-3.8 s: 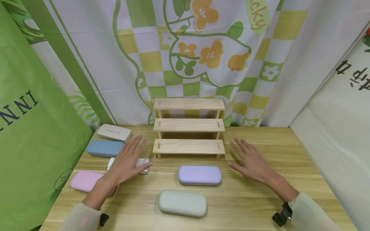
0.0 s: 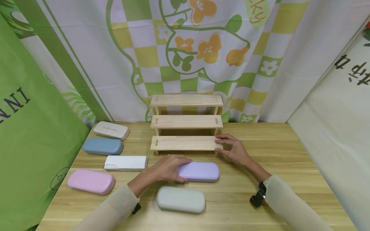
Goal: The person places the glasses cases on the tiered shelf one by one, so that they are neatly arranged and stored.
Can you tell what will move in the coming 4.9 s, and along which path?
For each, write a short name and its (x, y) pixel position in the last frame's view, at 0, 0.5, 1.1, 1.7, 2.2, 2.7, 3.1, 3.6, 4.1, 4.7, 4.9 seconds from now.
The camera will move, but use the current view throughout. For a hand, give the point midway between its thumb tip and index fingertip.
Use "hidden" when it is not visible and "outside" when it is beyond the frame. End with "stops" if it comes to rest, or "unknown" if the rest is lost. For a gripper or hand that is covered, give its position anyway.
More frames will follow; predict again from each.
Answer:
lavender glasses case: (198, 171) (196, 171) (194, 162) (193, 144) (197, 131) (200, 122) (203, 115) (207, 109) (209, 104) (212, 103) (211, 102)
left hand: (192, 170) (190, 169) (188, 160) (187, 143) (190, 131) (193, 121) (195, 114) (200, 108) (203, 104) (206, 102) (205, 101)

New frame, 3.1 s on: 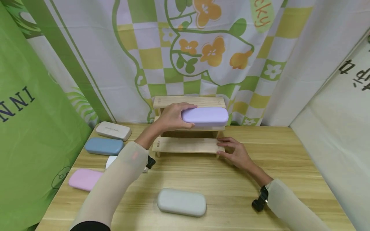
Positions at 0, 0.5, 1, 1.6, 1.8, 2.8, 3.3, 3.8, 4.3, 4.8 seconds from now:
lavender glasses case: (205, 117) (210, 111) (212, 107) (215, 105) (214, 104) (214, 100) stops
left hand: (198, 116) (203, 110) (205, 106) (208, 104) (208, 104) (207, 99) (207, 98) (207, 98) (206, 101) (204, 109)

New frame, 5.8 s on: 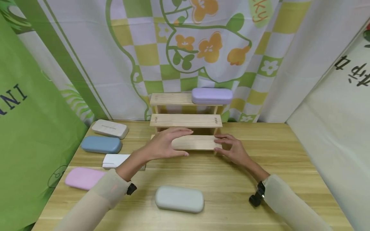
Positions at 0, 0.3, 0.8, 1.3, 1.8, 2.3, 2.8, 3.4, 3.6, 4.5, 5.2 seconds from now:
gray-green glasses case: (179, 199) (179, 199) (179, 199) (179, 199) (179, 199) (179, 199) (180, 200) (180, 198) (179, 197) (176, 186) (171, 166)
left hand: (193, 143) (188, 152) (183, 166) (178, 178) (175, 187) (174, 193) (174, 196) (173, 193) (172, 191) (169, 182) (165, 164)

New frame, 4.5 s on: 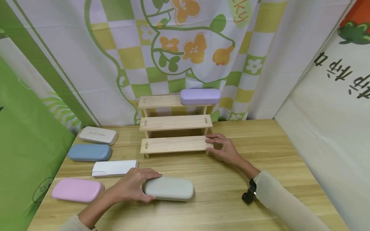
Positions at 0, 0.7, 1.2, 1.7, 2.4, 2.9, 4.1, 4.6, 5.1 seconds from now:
gray-green glasses case: (169, 189) (163, 169) (161, 159) (160, 150) (158, 138) (156, 126) (154, 107) (157, 103) (157, 100)
left hand: (162, 185) (156, 167) (153, 157) (152, 149) (151, 137) (149, 126) (149, 107) (150, 104) (152, 100)

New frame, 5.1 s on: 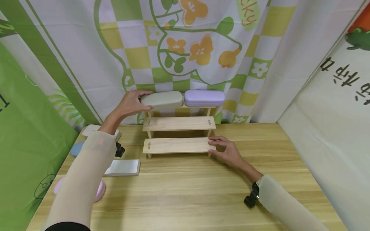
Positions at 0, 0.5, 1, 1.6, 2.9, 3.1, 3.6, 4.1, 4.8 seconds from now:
left hand: (156, 100) (155, 98) (155, 97) (154, 97) (142, 112) (141, 116) (138, 130) (130, 141) (124, 152)

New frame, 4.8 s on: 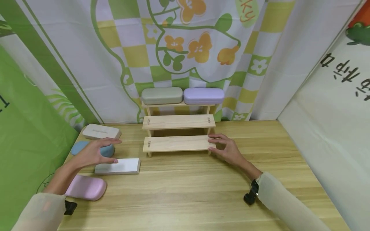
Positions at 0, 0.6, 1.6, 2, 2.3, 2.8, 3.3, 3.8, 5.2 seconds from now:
white rectangular glasses case: (117, 166) (117, 166) (118, 166) (118, 165) (118, 164) (119, 161) (120, 159) (121, 157) (141, 142)
left hand: (124, 151) (124, 161) (126, 165) (126, 164) (126, 162) (126, 160) (127, 159) (127, 156) (146, 142)

